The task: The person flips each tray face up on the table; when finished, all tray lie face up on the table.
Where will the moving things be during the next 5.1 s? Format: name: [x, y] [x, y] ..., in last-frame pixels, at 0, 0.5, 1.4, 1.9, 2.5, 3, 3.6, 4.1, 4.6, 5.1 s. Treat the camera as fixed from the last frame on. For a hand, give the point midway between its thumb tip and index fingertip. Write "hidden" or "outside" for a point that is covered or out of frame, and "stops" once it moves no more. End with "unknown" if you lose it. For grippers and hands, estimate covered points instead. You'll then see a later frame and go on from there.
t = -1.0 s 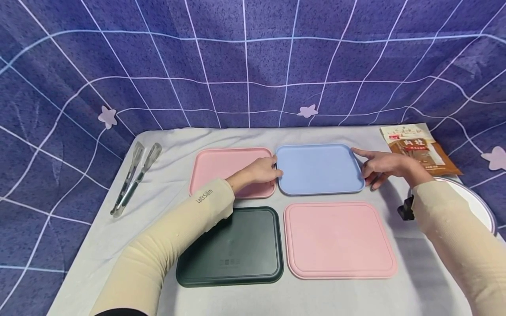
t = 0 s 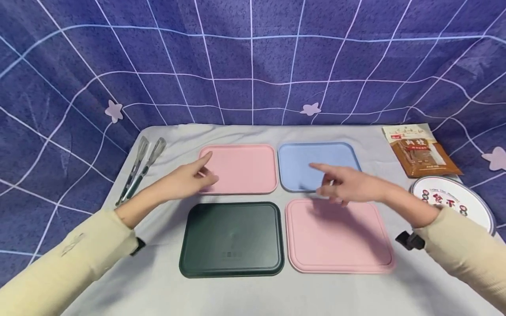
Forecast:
dark green tray: [232, 239] [232, 239] [233, 238] [232, 237] [230, 234] [227, 229] [227, 228] stops
left hand: [209, 165] [186, 208] [182, 227] [179, 227] [175, 223] [174, 219] [177, 216] [177, 217] [180, 217] [186, 220]
right hand: [308, 178] [269, 230] [266, 235] [266, 234] [270, 226] [266, 230] [266, 227] [263, 226] [250, 204] [197, 182]

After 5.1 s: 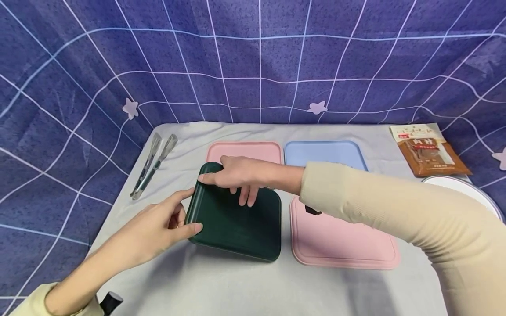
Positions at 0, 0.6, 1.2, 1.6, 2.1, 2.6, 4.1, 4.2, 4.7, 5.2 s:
dark green tray: [235, 214] [239, 214] [243, 215] [250, 216] [274, 207] [290, 200] [233, 210] [233, 213] [235, 217] [236, 220]
left hand: [195, 208] [202, 208] [207, 207] [216, 218] [203, 216] [205, 219] [177, 203] [178, 206] [183, 213] [186, 215]
right hand: [206, 174] [204, 177] [207, 181] [216, 181] [251, 167] [303, 154] [279, 199] [279, 201] [279, 207] [280, 214]

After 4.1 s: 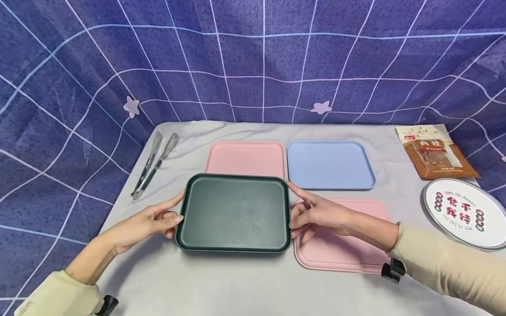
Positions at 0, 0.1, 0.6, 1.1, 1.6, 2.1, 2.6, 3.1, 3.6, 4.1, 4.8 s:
dark green tray: [235, 212] [235, 215] [237, 219] [238, 223] stops
left hand: [178, 205] [179, 208] [184, 214] [188, 217] [190, 217] [191, 217] [190, 217] [191, 217] [191, 217] [191, 216] [234, 192]
right hand: [282, 202] [282, 203] [282, 210] [282, 216] [283, 216] [281, 216] [281, 217] [280, 216] [281, 216] [280, 215] [344, 211]

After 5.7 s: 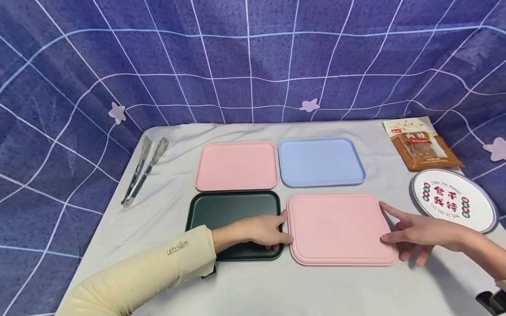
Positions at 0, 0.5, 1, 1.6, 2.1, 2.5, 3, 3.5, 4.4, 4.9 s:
pink tray: [341, 229] [341, 230] [340, 227] [342, 223] [344, 219] [346, 217] [347, 215] [347, 214] [350, 216] [353, 216]
left hand: [286, 224] [286, 227] [285, 224] [292, 215] [298, 208] [305, 203] [307, 200] [310, 198] [315, 197] [316, 196]
right hand: [377, 219] [377, 220] [377, 220] [379, 220] [380, 219] [381, 219] [381, 219] [363, 186] [309, 188] [309, 180]

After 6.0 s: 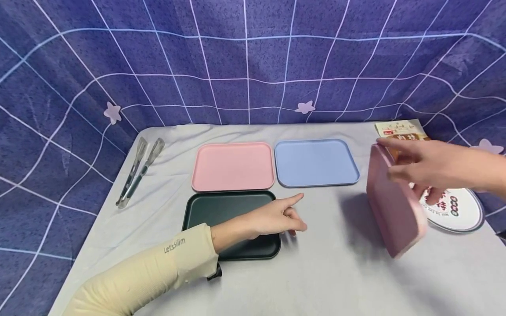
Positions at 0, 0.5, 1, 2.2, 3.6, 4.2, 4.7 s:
pink tray: [394, 202] [384, 200] [376, 199] [342, 214] [333, 219] stops
left hand: [300, 209] [299, 205] [296, 197] [283, 205] [279, 210] stops

